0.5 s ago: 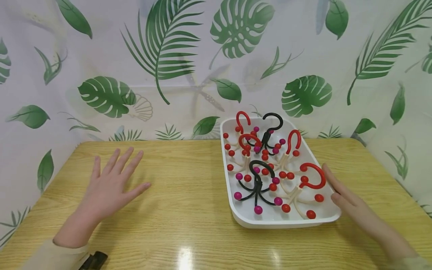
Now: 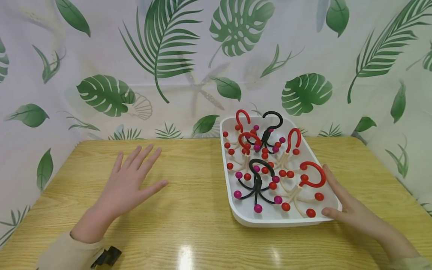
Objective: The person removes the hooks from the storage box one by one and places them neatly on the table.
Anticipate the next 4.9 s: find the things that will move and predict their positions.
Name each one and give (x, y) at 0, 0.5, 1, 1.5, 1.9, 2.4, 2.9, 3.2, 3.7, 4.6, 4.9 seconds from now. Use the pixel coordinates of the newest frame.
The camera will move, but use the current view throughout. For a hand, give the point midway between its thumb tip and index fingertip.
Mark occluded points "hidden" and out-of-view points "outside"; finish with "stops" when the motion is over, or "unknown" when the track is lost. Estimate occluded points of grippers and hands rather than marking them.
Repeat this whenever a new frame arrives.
black multi-prong hook with magenta ball tips: (257, 183) (257, 183) (257, 183) (257, 183) (257, 183) (258, 182) (260, 183) (260, 183) (261, 179) (244, 166) (232, 161)
left hand: (175, 163) (203, 162) (236, 162) (256, 163) (260, 160) (262, 160) (265, 161) (266, 159) (268, 153) (250, 138) (239, 135)

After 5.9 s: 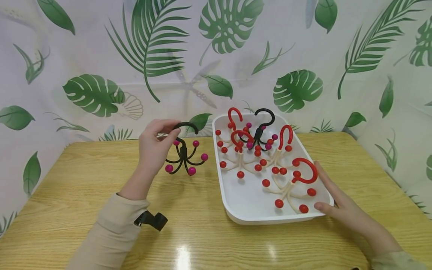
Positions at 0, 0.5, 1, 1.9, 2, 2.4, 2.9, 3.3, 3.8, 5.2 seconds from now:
black multi-prong hook with magenta ball tips: (184, 151) (169, 149) (161, 144) (157, 143) stops
left hand: (190, 126) (175, 125) (166, 122) (159, 123) (159, 123) (162, 118) (189, 118) (217, 125) (238, 134) (242, 134)

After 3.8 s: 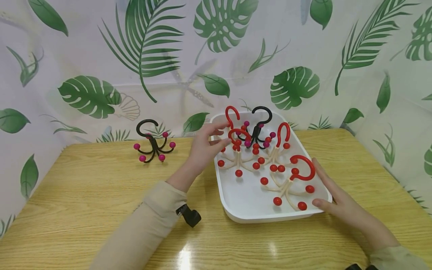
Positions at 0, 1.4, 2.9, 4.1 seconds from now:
red and cream multi-prong hook: (238, 151) (239, 152) (236, 144) (206, 133)
left hand: (235, 132) (240, 133) (239, 122) (210, 111)

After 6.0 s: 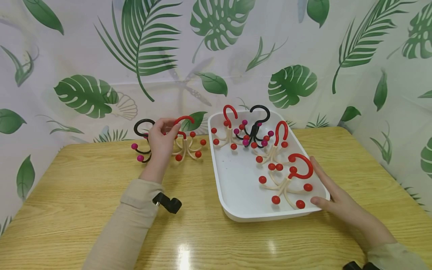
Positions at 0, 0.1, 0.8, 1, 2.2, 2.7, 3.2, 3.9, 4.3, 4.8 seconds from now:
left hand: (188, 123) (188, 123) (190, 121) (190, 118) (262, 139) (283, 150) (292, 153) (295, 159) stops

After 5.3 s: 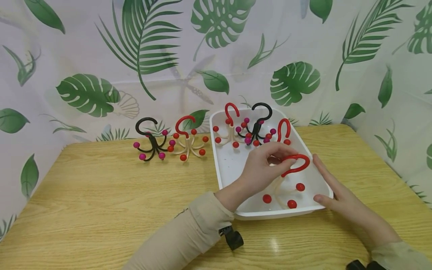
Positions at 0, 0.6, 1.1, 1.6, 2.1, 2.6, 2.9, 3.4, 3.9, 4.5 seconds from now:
red and cream multi-prong hook: (281, 178) (276, 171) (258, 170) (210, 162) (181, 163) (165, 160) (162, 159) (159, 161) stops
left hand: (295, 156) (291, 147) (270, 141) (221, 135) (192, 141) (175, 138) (170, 137) (165, 139) (161, 140) (165, 134)

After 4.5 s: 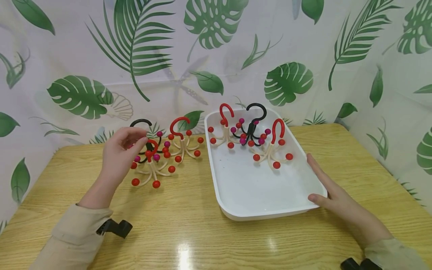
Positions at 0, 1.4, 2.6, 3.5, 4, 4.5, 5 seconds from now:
left hand: (159, 135) (227, 131) (281, 116) (286, 130) (287, 133) (284, 130) (286, 123)

